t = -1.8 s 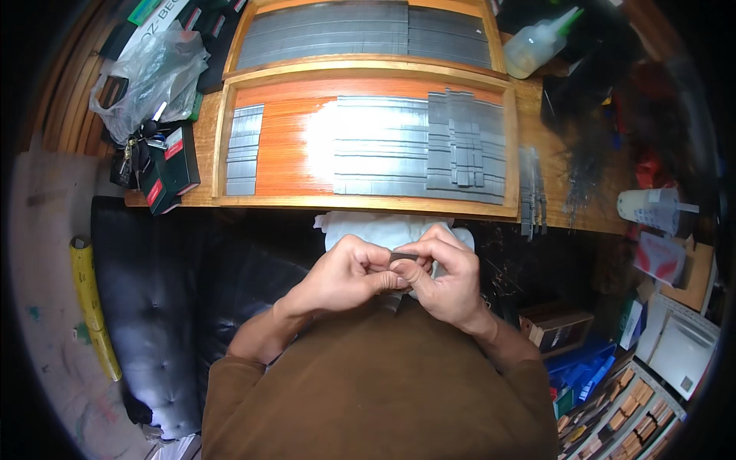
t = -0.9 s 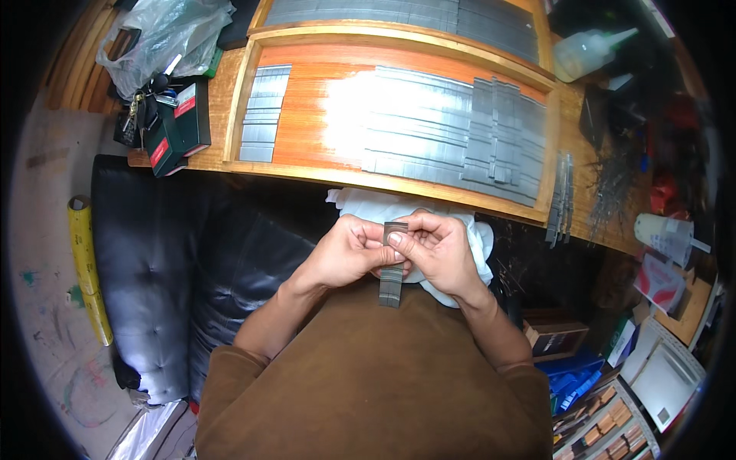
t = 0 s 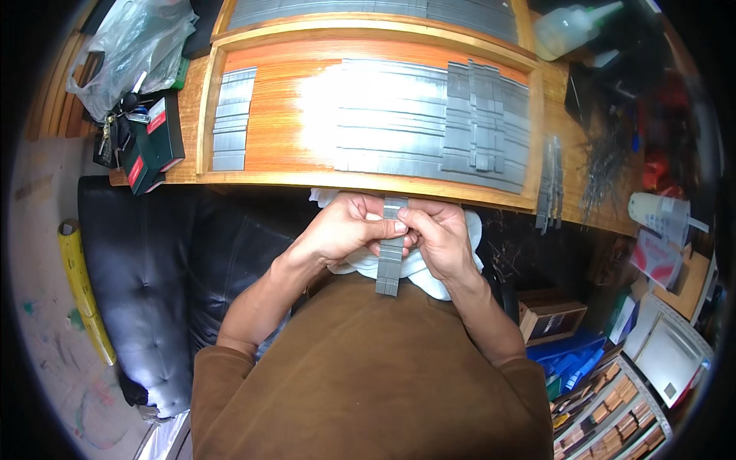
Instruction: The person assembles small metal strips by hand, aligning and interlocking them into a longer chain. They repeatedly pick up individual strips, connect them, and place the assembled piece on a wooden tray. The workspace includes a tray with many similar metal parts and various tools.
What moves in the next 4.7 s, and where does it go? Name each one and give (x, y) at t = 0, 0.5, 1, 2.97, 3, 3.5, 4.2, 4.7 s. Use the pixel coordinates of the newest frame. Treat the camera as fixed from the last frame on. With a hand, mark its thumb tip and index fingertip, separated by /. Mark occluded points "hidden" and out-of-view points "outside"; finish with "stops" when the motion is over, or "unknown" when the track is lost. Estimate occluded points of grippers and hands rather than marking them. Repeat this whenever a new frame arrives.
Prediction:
flat bundle of thin gray metal strips: (391, 247) (393, 256) (394, 262) (395, 265) (395, 265) (383, 257) (397, 261) (399, 257)
left hand: (405, 225)/(408, 227) (409, 237)/(412, 240) (405, 245)/(412, 242) (405, 249)/(413, 246) (405, 248)/(413, 246) (398, 238)/(406, 234) (407, 243)/(413, 241) (412, 238)/(416, 239)
right hand: (403, 211)/(394, 213) (404, 222)/(396, 215) (399, 229)/(393, 218) (404, 220)/(399, 223) (405, 220)/(400, 223) (638, 215)/(634, 206) (406, 217)/(400, 221) (408, 225)/(398, 224)

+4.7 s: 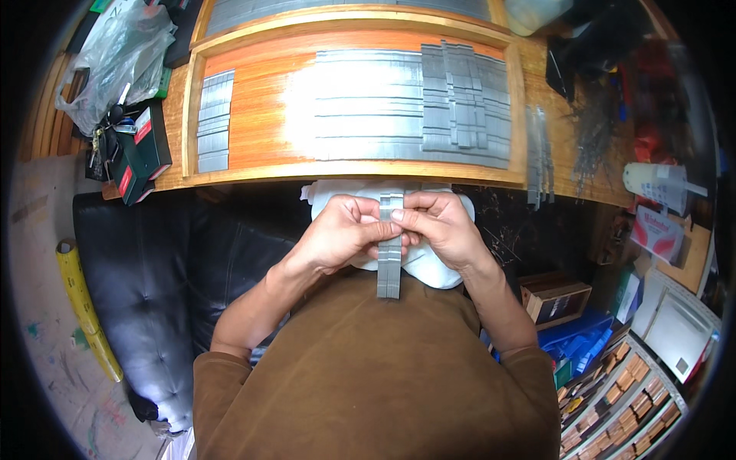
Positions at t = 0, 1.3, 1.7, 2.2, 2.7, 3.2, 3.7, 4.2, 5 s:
flat bundle of thin gray metal strips: (390, 246) (385, 246) (374, 240) (372, 236) (341, 252) (258, 136) (317, 233) (333, 240) (341, 234)
left hand: (401, 225)/(406, 226) (397, 229)/(401, 229) (375, 245)/(385, 226) (368, 239)/(384, 222) (344, 241)/(362, 224) (263, 146)/(281, 110) (318, 236)/(330, 217) (343, 237)/(359, 222) (354, 236)/(360, 228)
right hand: (397, 213)/(387, 212) (388, 216)/(385, 219) (375, 246)/(371, 228) (372, 243)/(372, 229) (341, 254)/(329, 238) (254, 147)/(241, 135) (315, 252)/(296, 223) (341, 245)/(333, 229) (344, 242)/(336, 228)

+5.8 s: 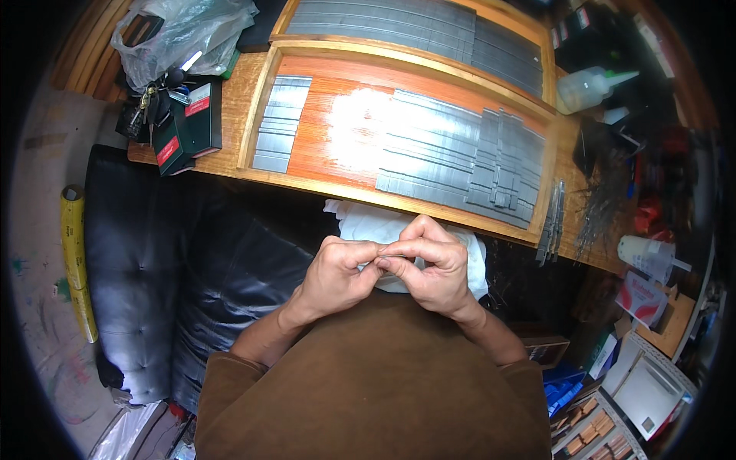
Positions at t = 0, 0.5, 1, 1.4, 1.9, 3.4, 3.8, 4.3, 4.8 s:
flat bundle of thin gray metal strips: (375, 261) (411, 266) (412, 270) (410, 274) (412, 259) (405, 269) (407, 256) (411, 243) (413, 242)
left hand: (388, 260)/(396, 256) (427, 246)/(427, 251) (427, 257)/(430, 260) (425, 259)/(429, 260) (418, 267)/(419, 261) (401, 268)/(417, 259) (406, 260)/(420, 251) (412, 248)/(426, 236) (415, 245)/(429, 233)
right hand: (378, 262)/(382, 251) (425, 233)/(416, 236) (421, 239)/(416, 249) (419, 244)/(411, 247) (418, 262)/(414, 246) (403, 273)/(405, 261) (405, 262)/(412, 249) (408, 248)/(414, 234) (409, 248)/(414, 232)

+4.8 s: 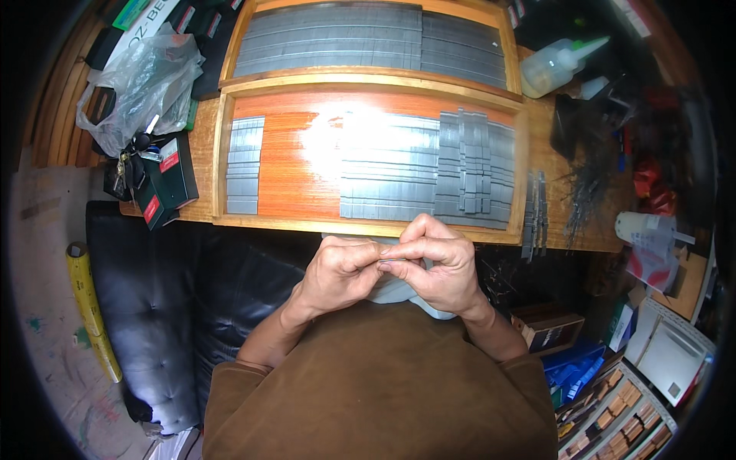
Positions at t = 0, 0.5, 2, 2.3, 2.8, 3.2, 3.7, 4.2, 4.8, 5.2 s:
flat bundle of thin gray metal strips: (385, 261) (385, 266) (387, 268) (406, 266) (388, 261) (408, 286) (404, 287) (407, 272) (405, 272) (399, 280)
left hand: (390, 262)/(401, 250) (390, 270)/(401, 255) (398, 271)/(407, 253) (398, 268)/(406, 251) (401, 265)/(407, 252) (417, 286)/(424, 275) (416, 269)/(417, 269) (419, 255)/(420, 252) (416, 267)/(416, 263) (410, 270)/(413, 267)
right hand: (382, 268)/(383, 254) (384, 273)/(388, 261) (393, 268)/(394, 260) (423, 261)/(427, 256) (635, 232)/(633, 228) (413, 275)/(412, 270) (410, 330)/(419, 316) (394, 321)/(391, 311) (393, 320)/(390, 314) (415, 274)/(410, 267)

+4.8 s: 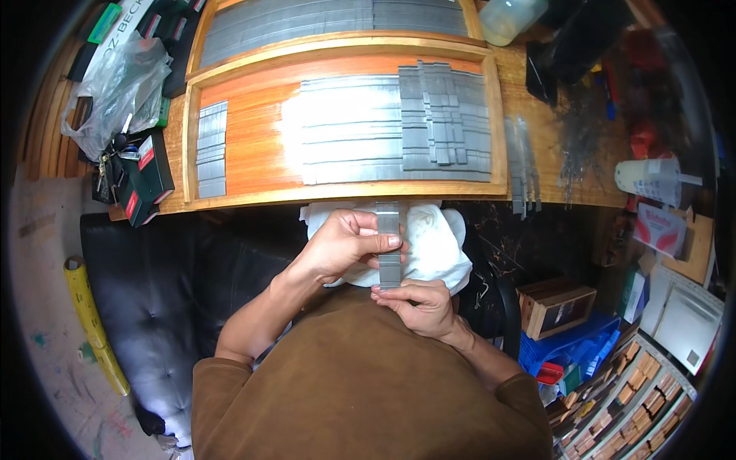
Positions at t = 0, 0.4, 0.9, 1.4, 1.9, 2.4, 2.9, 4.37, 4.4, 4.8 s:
flat bundle of thin gray metal strips: (389, 245) (382, 253) (382, 248) (370, 255) (362, 262) (351, 255) (323, 251) (344, 255) (347, 254) (361, 246)
left hand: (398, 236)/(400, 234) (391, 241)/(396, 237) (391, 235)/(395, 235) (376, 262)/(382, 253) (367, 264)/(377, 249) (357, 259)/(364, 246) (336, 254)/(337, 236) (347, 258)/(358, 242) (351, 258)/(362, 242) (364, 248)/(374, 239)
right hand: (382, 299)/(378, 292) (397, 243)/(393, 237) (378, 219)/(382, 230) (364, 260)/(359, 242) (357, 270)/(354, 252) (346, 262)/(344, 248) (316, 268)/(305, 238) (343, 261)/(332, 246) (347, 259)/(337, 243) (360, 250)/(357, 237)

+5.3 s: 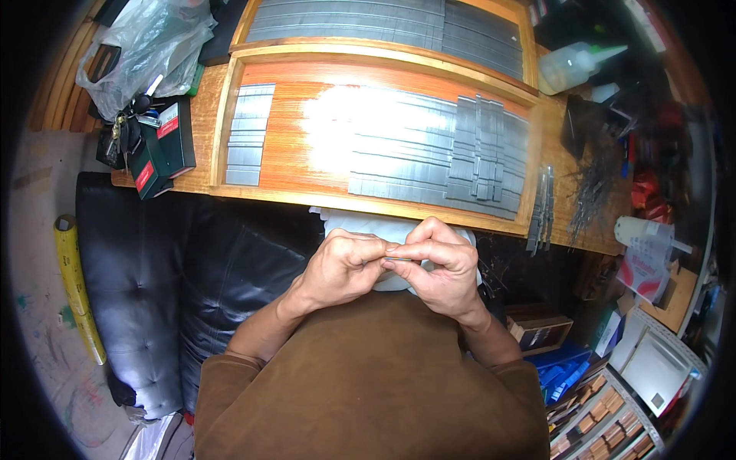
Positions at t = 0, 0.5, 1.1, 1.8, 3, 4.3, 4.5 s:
flat bundle of thin gray metal strips: (388, 259) (377, 259) (368, 260) (369, 260) (370, 265) (377, 272) (385, 269)
left hand: (388, 260)/(399, 253) (375, 259)/(389, 249) (367, 261)/(382, 250) (370, 263)/(382, 250) (370, 267)/(383, 254) (380, 272)/(392, 261) (387, 269)/(397, 259)
right hand: (385, 266)/(387, 253) (373, 265)/(373, 247) (375, 264)/(373, 254) (374, 264)/(374, 254) (374, 270)/(377, 259) (375, 272)/(380, 264) (397, 257)/(398, 258)

